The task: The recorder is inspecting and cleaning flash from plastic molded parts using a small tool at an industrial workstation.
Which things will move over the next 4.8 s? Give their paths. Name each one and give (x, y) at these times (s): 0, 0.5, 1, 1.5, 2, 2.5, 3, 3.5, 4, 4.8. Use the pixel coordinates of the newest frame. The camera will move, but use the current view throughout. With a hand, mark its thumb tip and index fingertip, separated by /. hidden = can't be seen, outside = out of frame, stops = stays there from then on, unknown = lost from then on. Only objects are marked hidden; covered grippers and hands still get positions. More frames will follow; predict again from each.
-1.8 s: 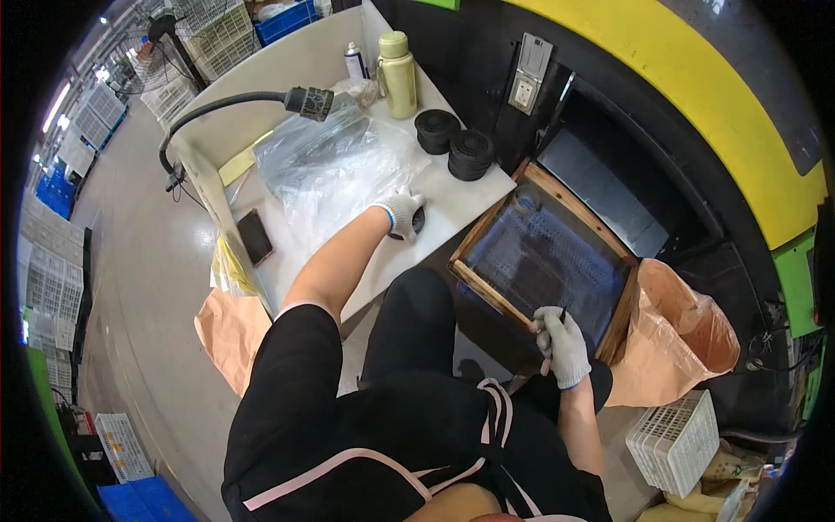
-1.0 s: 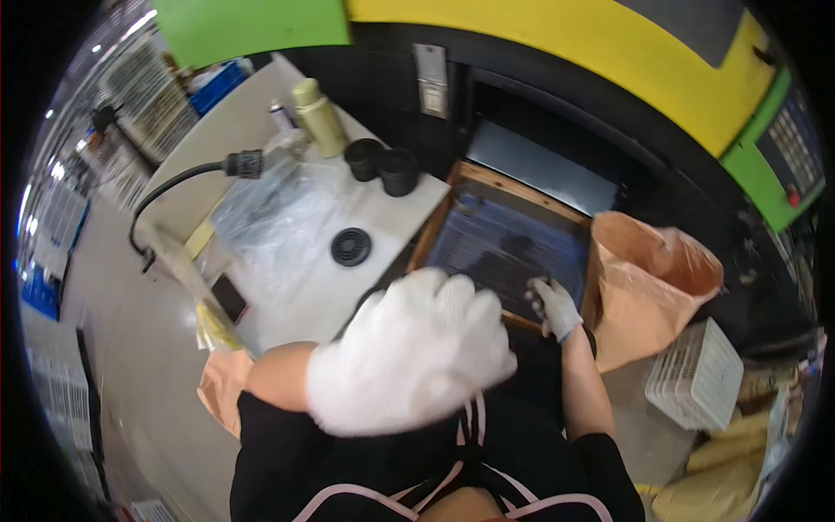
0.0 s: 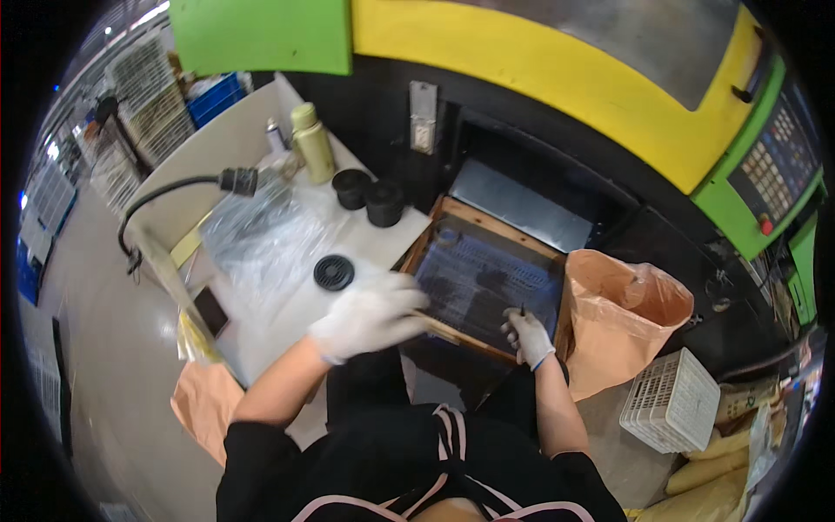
pink-handled trimming knife: (521, 331) hidden hidden hidden hidden hidden hidden hidden (494, 230) (499, 246)
left hand: (420, 324)/(421, 307) (308, 325)/(299, 312) (309, 320)/(299, 307) (308, 319)/(299, 307) (305, 318)/(296, 305) (305, 320)/(295, 306) (305, 317)/(296, 304) (302, 326)/(294, 313) stops
right hand: (513, 314)/(507, 315) (479, 348)/(484, 341) (476, 349)/(481, 341) (477, 348)/(482, 341) (478, 347)/(482, 342) (479, 349)/(483, 344) (493, 331)/(499, 331) (487, 264)/(487, 275) (490, 229)/(496, 231) (493, 226)/(492, 234)

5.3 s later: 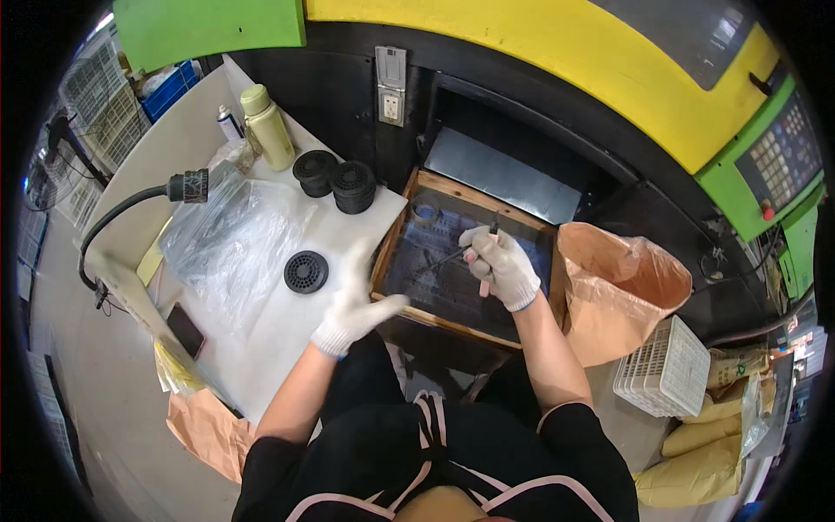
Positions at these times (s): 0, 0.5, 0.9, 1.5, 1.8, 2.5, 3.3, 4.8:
pink-handled trimming knife: (489, 254) (495, 279) (502, 305) (472, 317) (552, 306) (464, 314) (453, 306) (443, 350)
black round plastic grille: (437, 265) (432, 302) (453, 345) (444, 357) (387, 290) (431, 352) (419, 343) (317, 263)
left hand: (398, 301)/(365, 239) (431, 290)/(435, 284) (452, 318)/(455, 314) (441, 314)/(442, 315) (361, 252)/(371, 253) (432, 303)/(434, 305) (404, 298)/(412, 306) (306, 242)/(305, 244)
right hand: (478, 236)/(468, 241) (531, 281)/(541, 261) (510, 300)/(505, 296) (476, 314)/(472, 314) (570, 277)/(542, 295) (437, 313)/(430, 323) (432, 300)/(429, 309) (432, 313)/(420, 319)

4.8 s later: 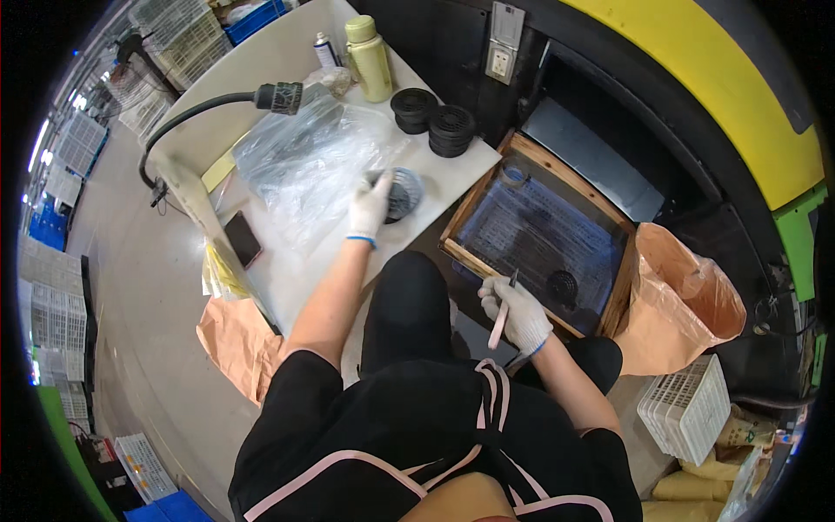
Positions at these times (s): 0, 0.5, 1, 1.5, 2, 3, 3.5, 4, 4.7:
pink-handled trimming knife: (504, 311) (529, 279) (552, 249) (555, 303) (569, 293) (525, 297) (547, 289) (526, 296) (531, 300)
black round plastic grille: (397, 194) (379, 200) stops
black round plastic grille: (562, 286) (557, 281) (516, 247) (520, 270) (520, 279) (505, 333) (494, 309) (506, 336) (504, 302)
left hand: (390, 172)/(387, 175) (424, 213)/(424, 204) (472, 259)/(475, 245) (486, 279)/(495, 259) (492, 291)/(498, 267) (498, 291)/(503, 287) (480, 258)/(483, 258) (502, 287)/(503, 290) (494, 236)/(497, 252)
right hand: (503, 270)/(488, 273) (549, 284)/(568, 273) (536, 240)/(533, 247) (570, 255)/(542, 263) (540, 288)/(536, 288) (528, 287)/(528, 287) (552, 269)/(545, 282) (527, 283)/(531, 288) (530, 264)/(506, 268)

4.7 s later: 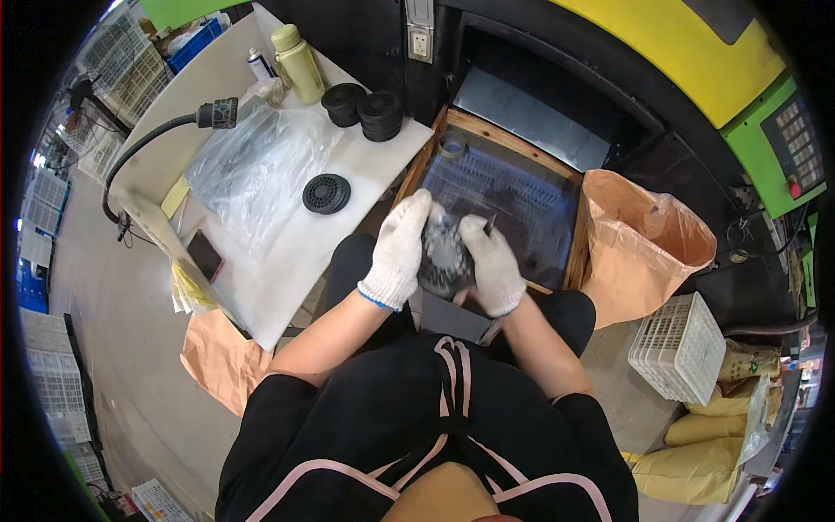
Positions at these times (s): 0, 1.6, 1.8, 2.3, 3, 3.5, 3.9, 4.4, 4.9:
pink-handled trimming knife: (478, 256) (460, 295) (468, 275) (486, 226) (476, 257) (458, 277) (482, 318) (507, 263) hidden
black round plastic grille: (442, 257) (440, 263) (443, 225) (441, 227) (433, 245) (420, 235) (330, 193) stops
left hand: (429, 200)/(436, 215) (433, 212)/(437, 222) (415, 211)/(422, 223) (413, 215)/(416, 211) (409, 221)/(422, 226) (411, 213)/(413, 207) (323, 192)/(306, 176) (313, 184)/(310, 173) (326, 247)/(321, 233)
right hand: (468, 219)/(448, 229) (464, 225)/(443, 237) (462, 208)/(457, 221) (463, 213)/(463, 217) (465, 214)/(452, 223) (460, 223)/(441, 242) (464, 299)/(460, 306) (500, 266)/(498, 263) (487, 272)/(492, 263)

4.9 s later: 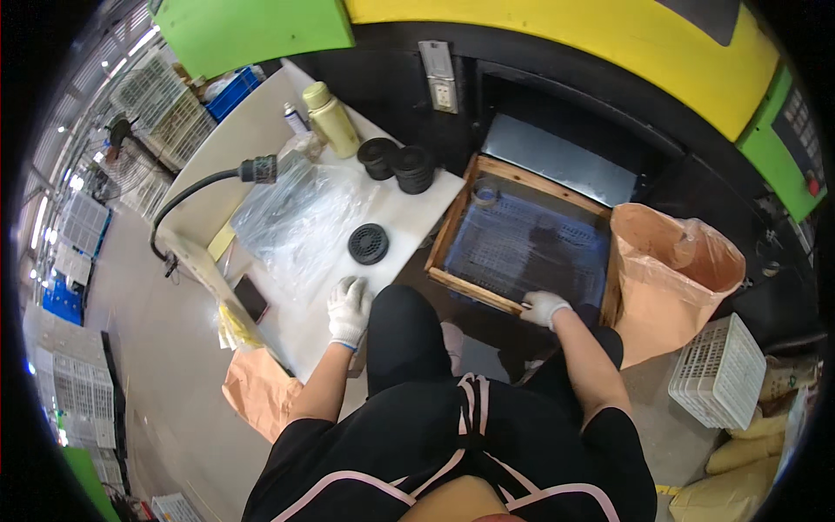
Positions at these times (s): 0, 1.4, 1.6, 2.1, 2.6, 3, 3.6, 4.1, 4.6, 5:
pink-handled trimming knife: hidden hidden hidden hidden hidden hidden (526, 274) (514, 287) (504, 306) (519, 294)
left hand: (366, 295)/(361, 282) (364, 294)/(358, 280) (368, 294)/(363, 281) (369, 294)/(363, 281) (370, 294)/(364, 282) (366, 294)/(360, 281) (487, 292)/(488, 284) (475, 285)/(472, 292) (466, 290)/(466, 294) (483, 310)/(486, 311)
right hand: (522, 315)/(527, 306) (522, 306)/(526, 304) (525, 307)/(528, 306) (525, 307)/(529, 304) (525, 307)/(530, 304) (522, 311)/(527, 307) (519, 276)/(507, 269) (501, 286)/(483, 280) (492, 308)/(478, 304) (541, 288)/(550, 280)

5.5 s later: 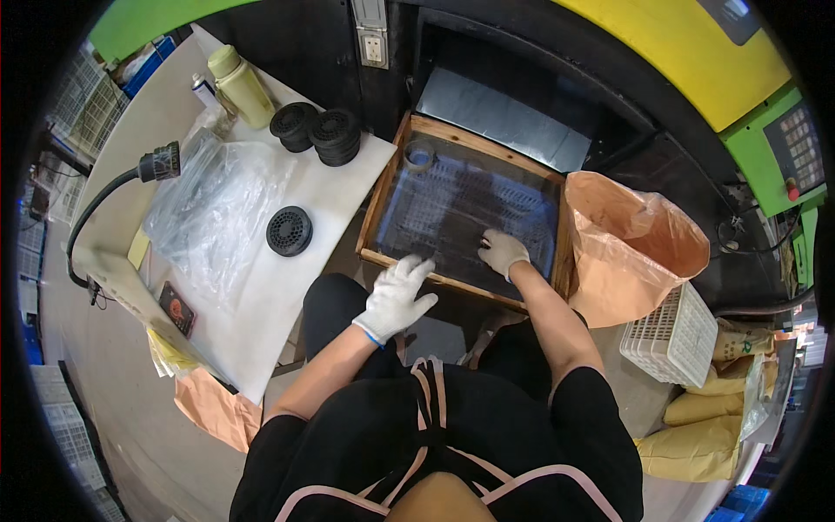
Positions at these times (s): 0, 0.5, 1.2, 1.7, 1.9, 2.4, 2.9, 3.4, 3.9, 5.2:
pink-handled trimming knife: (491, 267) (514, 249) (533, 272) (549, 292) (574, 288) (526, 308) (515, 321) (511, 323) (497, 340) (465, 298)
black round plastic grille: (461, 238) (424, 248) (449, 274) (401, 298) (405, 310) (433, 340) (434, 347) (437, 348) (443, 356) (447, 361)
black round plastic grille: (475, 249) (477, 259) (482, 291) (486, 302) (515, 285) (465, 338) (458, 351) (458, 355) (456, 365) (453, 369)
left hand: (431, 295)/(434, 268) (422, 246)/(429, 231) (438, 266)/(447, 267) (399, 293)/(392, 249) (404, 303)/(396, 256) (425, 318)/(430, 274) (427, 319)/(425, 281) (418, 312)/(422, 290) (405, 311)/(416, 299) (424, 313)/(433, 294)
right hand: (479, 251)/(485, 241) (482, 260)/(489, 253) (573, 257)/(541, 253) (518, 284)/(514, 282) (549, 275)/(540, 272) (488, 306)/(485, 297) (474, 322)/(485, 313) (466, 326)/(485, 319) (455, 348)/(469, 330) (461, 288)/(462, 300)

